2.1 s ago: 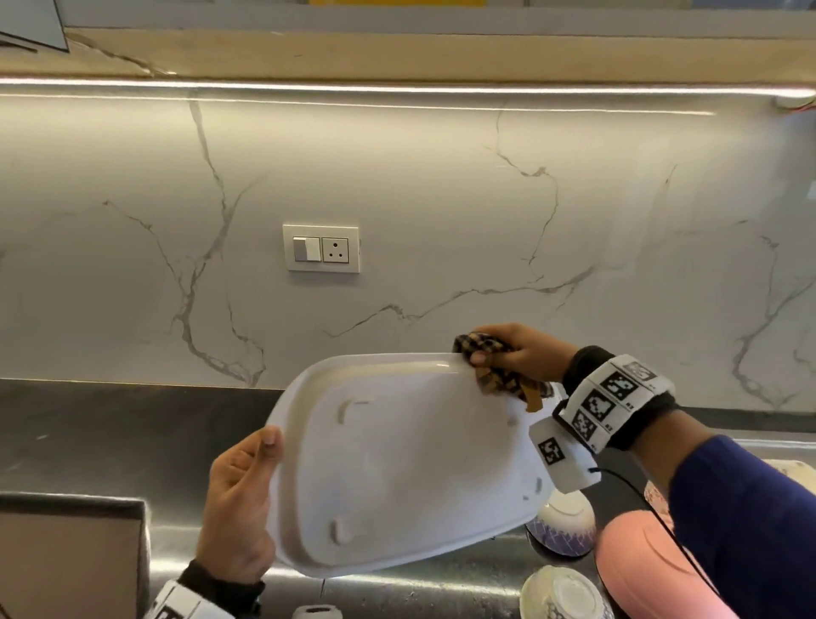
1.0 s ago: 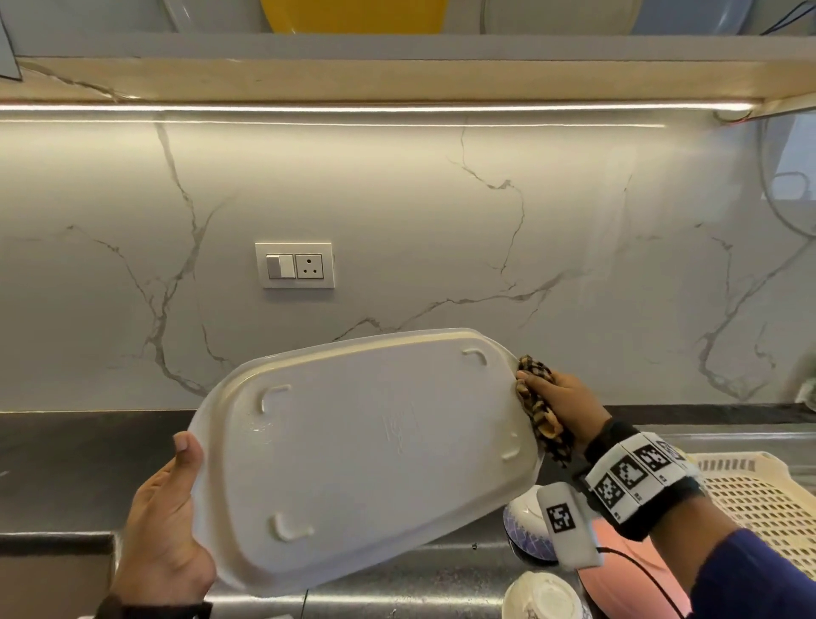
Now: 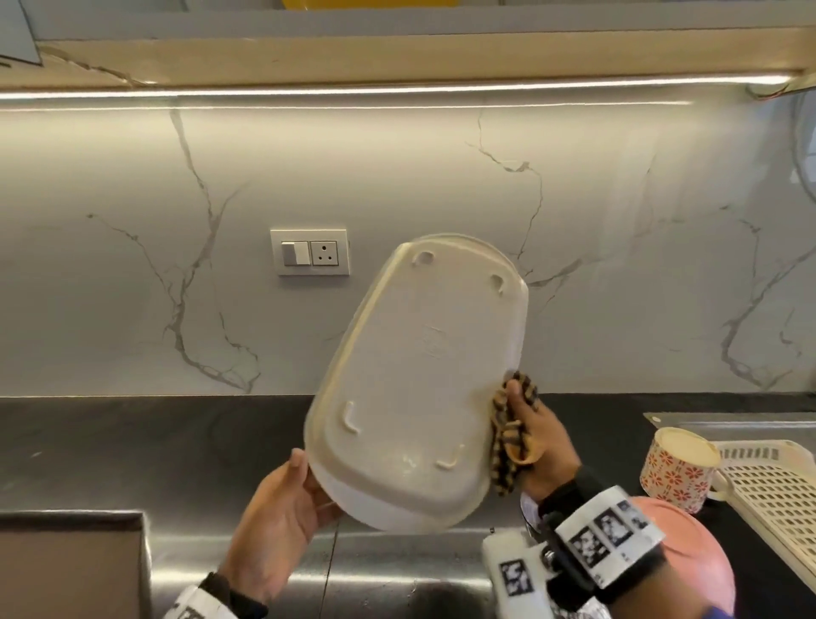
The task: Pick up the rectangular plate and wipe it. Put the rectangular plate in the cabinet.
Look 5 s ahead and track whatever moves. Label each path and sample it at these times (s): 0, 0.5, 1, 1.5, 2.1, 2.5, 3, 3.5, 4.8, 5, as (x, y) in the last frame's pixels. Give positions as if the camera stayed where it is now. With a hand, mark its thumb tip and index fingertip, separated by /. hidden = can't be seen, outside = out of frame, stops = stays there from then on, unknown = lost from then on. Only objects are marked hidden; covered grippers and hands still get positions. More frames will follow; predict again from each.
white rectangular plate: (421, 380) (382, 418) (348, 374) (345, 368) (289, 352) (262, 386) (288, 384) (267, 310) outside outside
checkered cloth: (511, 434) (506, 433) (504, 461) (507, 441) (424, 524) (433, 557) stops
left hand: (312, 458)/(348, 440) (315, 408)/(330, 377) (295, 371)/(292, 352) (276, 375)/(276, 348) (269, 378)/(248, 337) (226, 407)/(225, 369) (226, 392)/(240, 365) (201, 327)/(135, 237) (141, 139)/outside (133, 160)/(69, 15)
right hand: (509, 380)/(497, 392) (484, 394)/(482, 404) (502, 412)/(485, 410) (511, 390)/(505, 398) (407, 503)/(411, 489) (425, 560)/(428, 496) (432, 429)/(443, 394) (422, 305)/(422, 300) outside (359, 19)/outside

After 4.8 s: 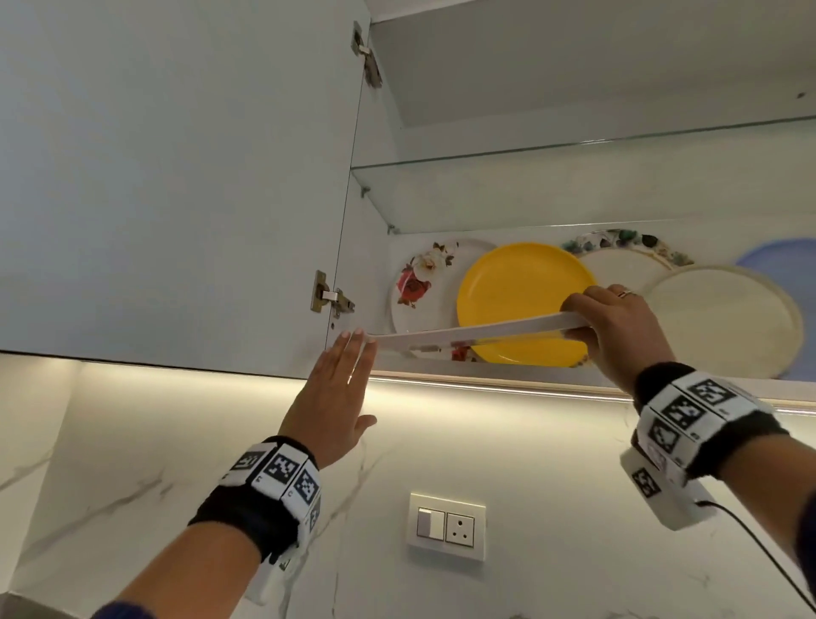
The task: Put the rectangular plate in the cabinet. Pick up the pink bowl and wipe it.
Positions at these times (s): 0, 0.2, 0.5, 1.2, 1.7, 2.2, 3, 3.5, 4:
white rectangular plate: (474, 334) (441, 345) (436, 347) (443, 353) (435, 358) hidden hidden hidden hidden
left hand: (371, 441)/(365, 348) (350, 446)/(352, 360) (356, 437)/(352, 358) (371, 418)/(365, 348) (413, 488)/(400, 433) outside outside outside outside
right hand: (577, 346)/(573, 327) (539, 367)/(532, 348) (514, 356)/(511, 347) (518, 354)/(514, 358) (528, 396)/(525, 355) outside outside unknown

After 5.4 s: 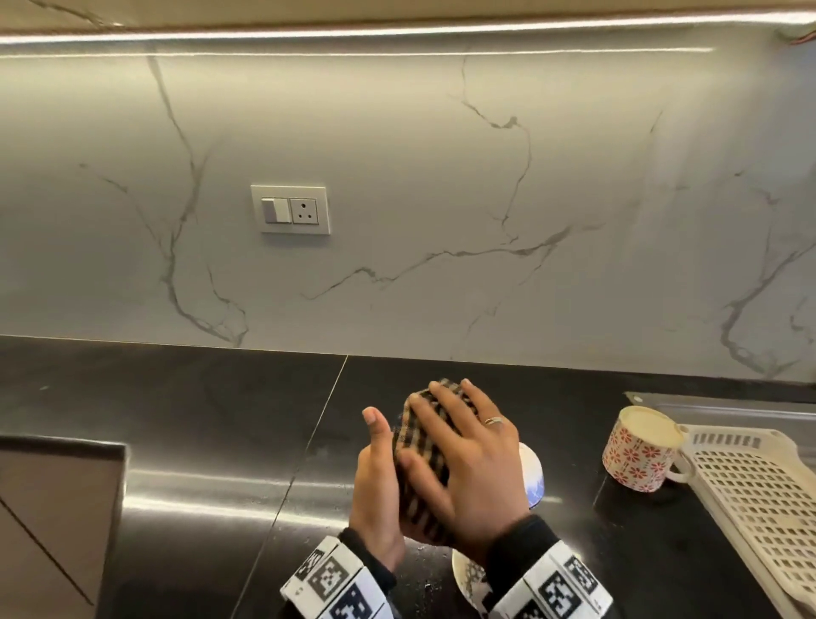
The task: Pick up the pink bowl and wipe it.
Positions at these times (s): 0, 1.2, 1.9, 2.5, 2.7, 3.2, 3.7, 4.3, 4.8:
checkered cloth: (425, 449) (511, 437) (515, 399) (463, 389) (476, 429) (438, 421) (480, 461) (417, 444) (386, 421)
pink bowl: (418, 526) (435, 428) (449, 424) (407, 411) (415, 404) (385, 391) (406, 401) (409, 392) (431, 416)
left hand: (387, 403)/(448, 428) (359, 375)/(381, 416) (401, 437)/(378, 448) (340, 378)/(382, 378) (341, 390)/(381, 375) (321, 380)/(362, 376) (328, 398)/(362, 385) (347, 396)/(373, 398) (369, 404)/(375, 373)
right hand: (404, 447)/(408, 407) (506, 364)/(472, 384) (501, 339)/(479, 355) (457, 348)/(434, 315) (496, 389)/(491, 344) (428, 443)/(410, 397) (514, 390)/(458, 383) (389, 466)/(383, 421) (345, 443)/(356, 390)

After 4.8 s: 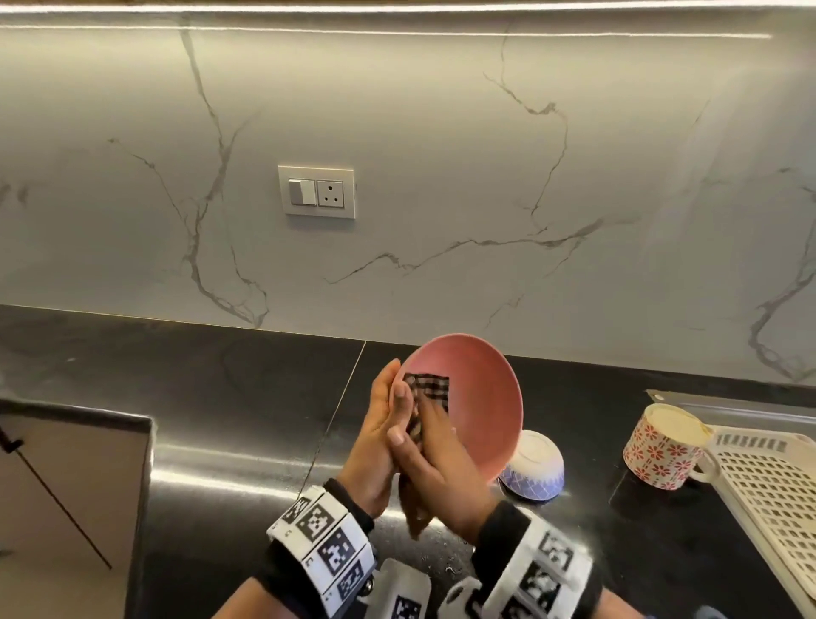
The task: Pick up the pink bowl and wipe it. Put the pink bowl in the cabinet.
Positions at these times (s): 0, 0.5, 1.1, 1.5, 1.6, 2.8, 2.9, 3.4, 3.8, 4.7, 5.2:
checkered cloth: (426, 406) (422, 414) (421, 444) (415, 456) (409, 462) (396, 471) (404, 480) (430, 508) stops
pink bowl: (464, 403) (447, 383) (459, 410) (449, 418) (444, 420) (411, 416) (401, 423) (341, 414) (412, 352) outside outside
left hand: (412, 388)/(407, 359) (440, 418)/(416, 383) (416, 408)/(416, 389) (413, 407)/(400, 374) (396, 392)/(404, 372) (359, 374)/(378, 372) (351, 379)/(371, 378) (284, 376)/(298, 372) (331, 324)/(366, 320) (377, 35)/outside (386, 69)/outside
right hand: (386, 426)/(391, 375) (430, 486)/(407, 435) (418, 489)/(396, 455) (381, 505)/(387, 455) (400, 509)/(391, 477) (398, 485)/(387, 474) (406, 494)/(389, 476) (418, 467)/(417, 463) (477, 364)/(430, 344) outside outside

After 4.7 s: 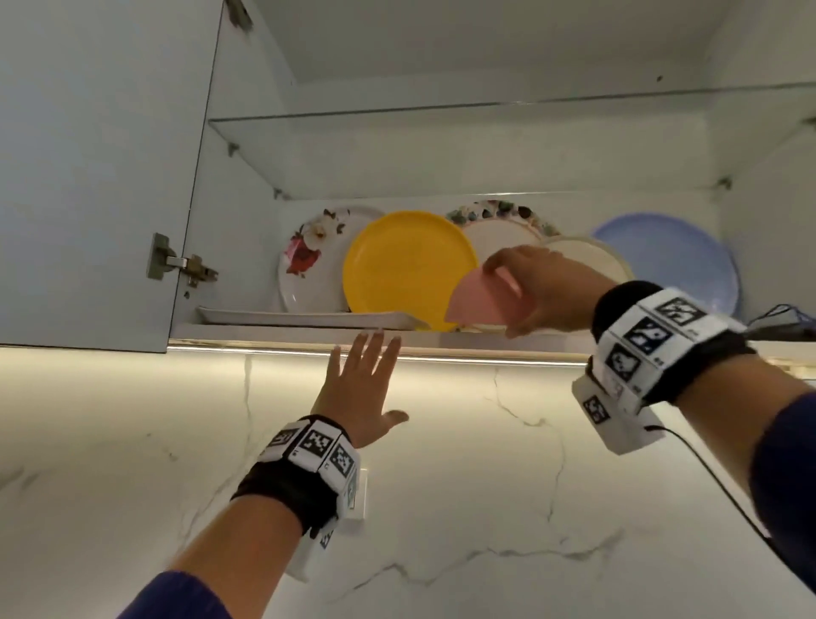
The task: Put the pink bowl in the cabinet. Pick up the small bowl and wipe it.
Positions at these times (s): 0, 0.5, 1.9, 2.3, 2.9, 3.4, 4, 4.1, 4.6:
pink bowl: (487, 299) (461, 312) hidden hidden hidden hidden hidden hidden hidden
left hand: (408, 407)/(392, 333) (414, 426)/(390, 344) outside outside outside outside outside outside outside
right hand: (502, 336)/(483, 267) (466, 340)/(467, 283) outside outside outside outside outside outside outside

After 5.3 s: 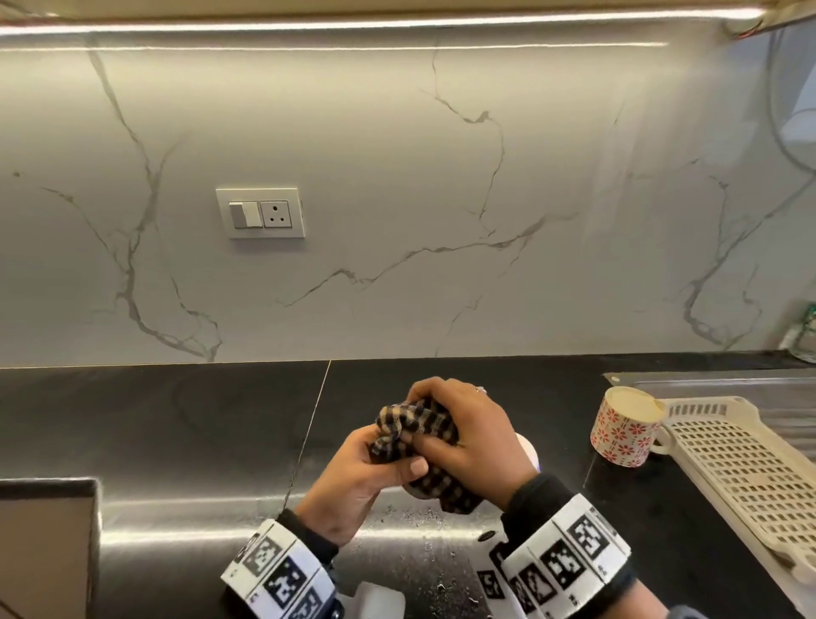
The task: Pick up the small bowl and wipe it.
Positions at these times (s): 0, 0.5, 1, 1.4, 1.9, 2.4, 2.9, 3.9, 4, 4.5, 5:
checkered cloth: (423, 447) (462, 393) (462, 422) (513, 412) (539, 416) (440, 464) (438, 473) (470, 453) (450, 493) (439, 507) (463, 511)
small dark patterned bowl: (418, 482) (435, 434) (452, 385) (482, 413) (472, 448) (463, 427) (444, 431) (432, 475) (432, 467) (437, 456) (372, 450)
left hand: (434, 482)/(439, 446) (420, 430)/(441, 417) (425, 385)/(463, 383) (477, 402)/(490, 407) (457, 449)/(473, 441) (446, 421)/(456, 412) (462, 444)/(462, 423) (432, 443)/(463, 429) (430, 437)/(459, 431) (432, 427)/(440, 413) (350, 434)/(377, 408)
right hand: (408, 438)/(401, 399) (448, 368)/(445, 352) (447, 439)/(495, 368) (527, 365)/(496, 364) (570, 387)/(513, 371) (429, 466)/(419, 446) (436, 504)/(423, 472) (472, 479)/(429, 458) (469, 537)/(405, 511) (464, 566)/(420, 463) (454, 507)/(441, 497)

